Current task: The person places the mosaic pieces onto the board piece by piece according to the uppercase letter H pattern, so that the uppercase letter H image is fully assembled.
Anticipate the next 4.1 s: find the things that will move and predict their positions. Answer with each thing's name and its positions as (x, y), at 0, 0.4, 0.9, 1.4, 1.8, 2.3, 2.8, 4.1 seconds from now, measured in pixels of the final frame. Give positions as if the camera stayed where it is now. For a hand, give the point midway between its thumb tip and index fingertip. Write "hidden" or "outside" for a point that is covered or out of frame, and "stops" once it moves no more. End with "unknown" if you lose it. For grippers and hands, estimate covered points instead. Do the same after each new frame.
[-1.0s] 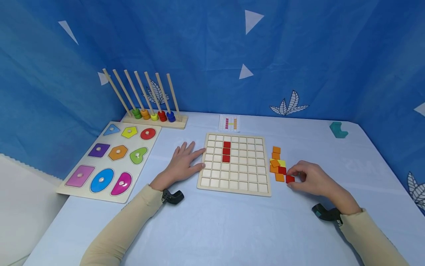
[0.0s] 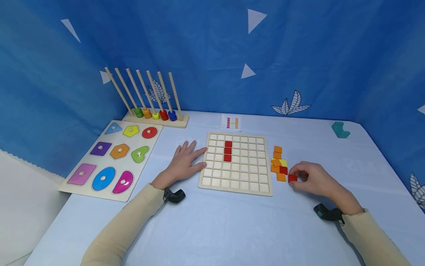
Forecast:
red square tile: (293, 178) (292, 175) (282, 169) (270, 164) (255, 162) (240, 159) (230, 160) (228, 162)
right hand: (291, 182) (291, 180) (281, 173) (268, 169) (253, 166) (238, 164) (228, 164) (225, 167)

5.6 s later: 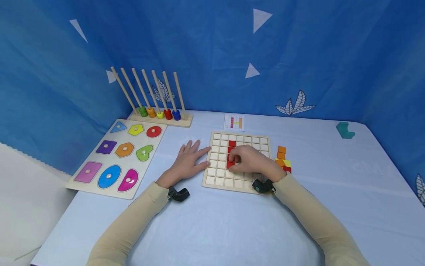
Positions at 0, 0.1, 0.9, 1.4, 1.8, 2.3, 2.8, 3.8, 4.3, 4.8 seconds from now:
right hand: (230, 168) (230, 168) (246, 161) (277, 165) (286, 170) (288, 172) (289, 172) (291, 173) stops

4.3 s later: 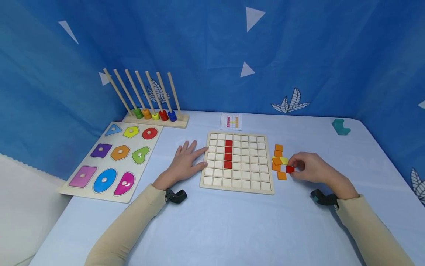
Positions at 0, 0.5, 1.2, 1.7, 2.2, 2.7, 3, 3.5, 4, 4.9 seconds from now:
red square tile: (290, 169) (290, 169) (290, 168) (290, 167) (289, 167) (280, 166) (269, 165) (250, 163) (238, 160) (229, 165)
right hand: (290, 173) (290, 173) (290, 172) (290, 172) (289, 171) (281, 170) (268, 169) (248, 166) (236, 164) (228, 168)

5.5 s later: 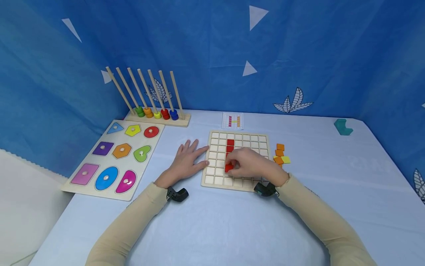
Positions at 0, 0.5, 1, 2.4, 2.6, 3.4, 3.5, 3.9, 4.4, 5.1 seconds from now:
right hand: (227, 171) (227, 174) (227, 175) (234, 170) (244, 167) (276, 156) (276, 155) (276, 156) (279, 164) (286, 163)

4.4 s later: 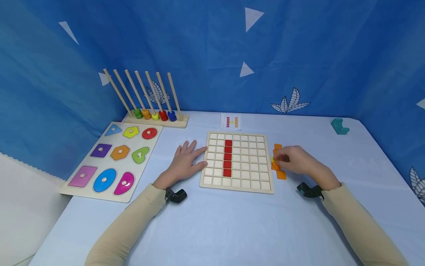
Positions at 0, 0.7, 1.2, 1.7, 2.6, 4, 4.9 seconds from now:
yellow square tile: hidden (283, 159) (283, 160) (284, 160) (283, 158) (249, 154) (238, 155)
right hand: (276, 163) (284, 163) (283, 164) (283, 164) (282, 162) (247, 157) (236, 159)

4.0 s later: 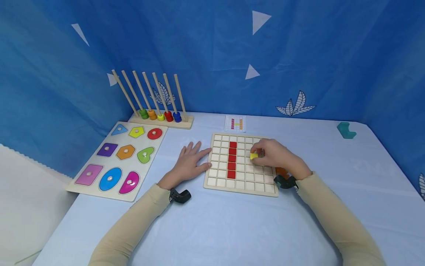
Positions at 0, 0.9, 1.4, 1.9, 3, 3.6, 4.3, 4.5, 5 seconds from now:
yellow square tile: (254, 156) (243, 157) stops
right hand: (252, 159) (241, 160) (239, 161) (239, 161) (246, 158) (268, 158) (280, 162) stops

